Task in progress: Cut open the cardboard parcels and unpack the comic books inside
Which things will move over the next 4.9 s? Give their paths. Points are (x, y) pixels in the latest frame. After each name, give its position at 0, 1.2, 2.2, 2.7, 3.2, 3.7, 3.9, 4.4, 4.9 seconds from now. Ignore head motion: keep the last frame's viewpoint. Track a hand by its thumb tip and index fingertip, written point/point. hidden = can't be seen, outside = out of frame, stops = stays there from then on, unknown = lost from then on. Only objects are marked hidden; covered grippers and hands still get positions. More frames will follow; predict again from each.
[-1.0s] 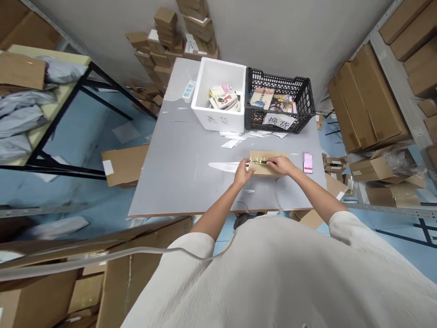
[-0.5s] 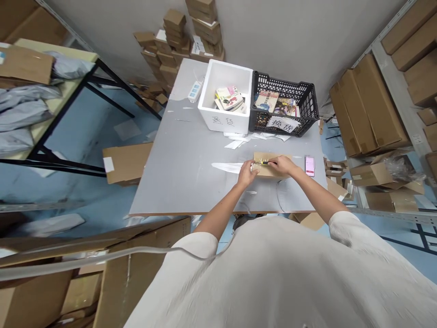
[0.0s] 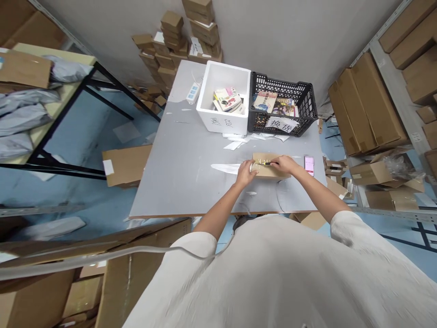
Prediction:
yellow and black utility knife: (272, 164) (302, 166) (295, 165) (293, 165) (297, 175) (299, 172) stops
left hand: (255, 172)/(255, 161) (275, 177)/(278, 168) (273, 177)/(278, 167) (272, 178)/(277, 168) (273, 176)/(276, 166) (275, 165)/(277, 157) stops
right hand: (272, 164)/(272, 167) (303, 166)/(304, 169) (300, 164)/(296, 164) (298, 164)/(293, 164) (300, 174)/(297, 176) (301, 173)/(298, 173) (298, 175)/(295, 171) stops

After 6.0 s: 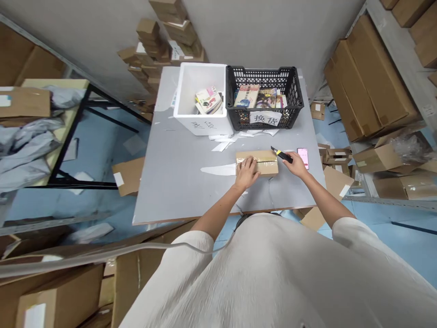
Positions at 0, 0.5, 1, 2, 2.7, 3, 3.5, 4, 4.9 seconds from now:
small brown cardboard box: (257, 163) (257, 164) (269, 162) (273, 163) (266, 166) (253, 173) (249, 174) stops
yellow and black utility knife: (283, 156) (265, 155) (283, 157) (284, 147) (286, 156) (275, 167) (280, 165) (281, 168) (281, 174)
left hand: (258, 171)/(258, 161) (249, 177)/(253, 172) (264, 174)/(268, 167) (284, 179)/(279, 163) (263, 187)/(274, 171) (256, 186)/(260, 171) (260, 185)/(259, 173) (261, 184)/(263, 173) (260, 186)/(263, 175)
right hand: (281, 159)/(281, 154) (267, 158)/(266, 153) (282, 160)/(284, 157) (282, 152)/(283, 149) (284, 161)/(286, 159) (274, 170)/(276, 170) (281, 167)/(281, 171) (283, 168)/(282, 169) (283, 174)/(283, 177)

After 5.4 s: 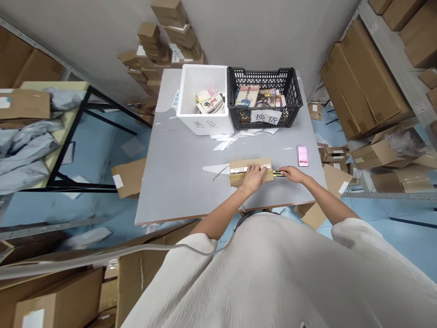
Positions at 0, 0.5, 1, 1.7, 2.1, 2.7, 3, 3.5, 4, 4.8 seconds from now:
yellow and black utility knife: (279, 174) (285, 172) (281, 172) (291, 161) (285, 160) (286, 163) (285, 168) stops
left hand: (262, 181)/(266, 170) (256, 171)/(261, 159) (258, 169)/(261, 158) (257, 171)/(259, 161) (243, 181)/(246, 171) (241, 182)/(243, 173) (243, 181)/(236, 165) (247, 180)/(237, 163) (239, 181)/(240, 183) (242, 193)/(244, 173)
right hand: (282, 171)/(279, 174) (285, 171)/(283, 173) (282, 175)/(279, 170) (291, 165)/(290, 161) (284, 164)/(286, 163) (284, 164)/(285, 163) (275, 163)/(274, 160) (268, 158)/(267, 153) (266, 158)/(264, 155) (260, 168)/(262, 156)

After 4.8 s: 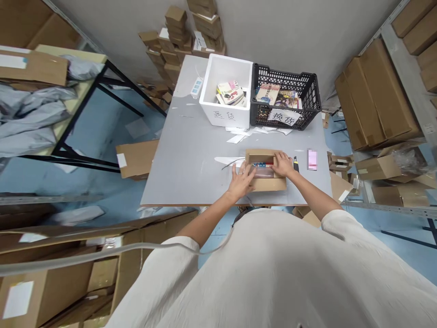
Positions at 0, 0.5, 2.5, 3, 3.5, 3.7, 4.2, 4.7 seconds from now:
translucent white wrapping sheet: (264, 173) (264, 173) (253, 176) (252, 175) (254, 175) (254, 175) (256, 174) (260, 166)
left hand: (252, 187)/(256, 168) (251, 186)/(253, 157) stops
right hand: (271, 165)/(273, 154) (274, 166)/(274, 153) (255, 178)/(252, 173) (258, 177)/(252, 170) unknown

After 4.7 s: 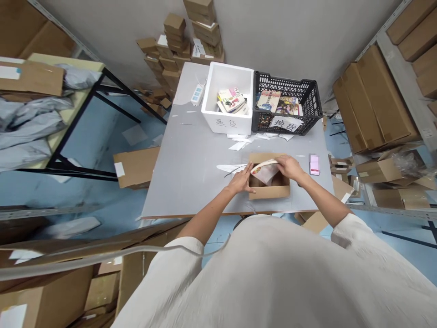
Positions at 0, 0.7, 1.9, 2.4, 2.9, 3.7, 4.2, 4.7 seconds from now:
small brown cardboard box: (269, 177) (267, 177) (265, 175) (267, 174) (269, 175) (254, 152) (231, 148) (229, 149)
comic book with stars-and-stripes cover: (267, 170) (316, 141) (291, 171) stops
translucent white wrapping sheet: (266, 174) (305, 142) (291, 163) (295, 165) stops
left hand: (256, 193)/(253, 163) (254, 191)/(252, 163) (252, 191)/(251, 165) (250, 180)/(237, 162) (248, 179)/(251, 170) (237, 157)/(237, 149) (216, 150)/(215, 144) (225, 147)/(227, 143)
right hand: (277, 164)/(273, 163) (331, 135)/(327, 134) (296, 165)/(295, 159) (284, 169)/(283, 164) unknown

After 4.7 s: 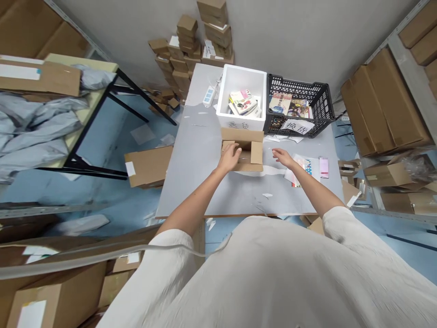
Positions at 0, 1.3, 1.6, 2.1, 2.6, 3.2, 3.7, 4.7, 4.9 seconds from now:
translucent white wrapping sheet: (302, 169) (297, 168) (295, 168) (296, 167) (290, 161) (287, 159) (278, 166) (256, 146) (249, 151)
left hand: (239, 149)/(240, 145) (289, 176)/(288, 172) (287, 178)/(285, 175) (286, 178)/(285, 175) (281, 167)/(279, 166) (278, 170)/(279, 166) (277, 175)/(279, 169) (247, 157)/(249, 155) (238, 158)/(239, 154)
right hand: (270, 151)/(270, 151) (305, 174)/(304, 169) stops

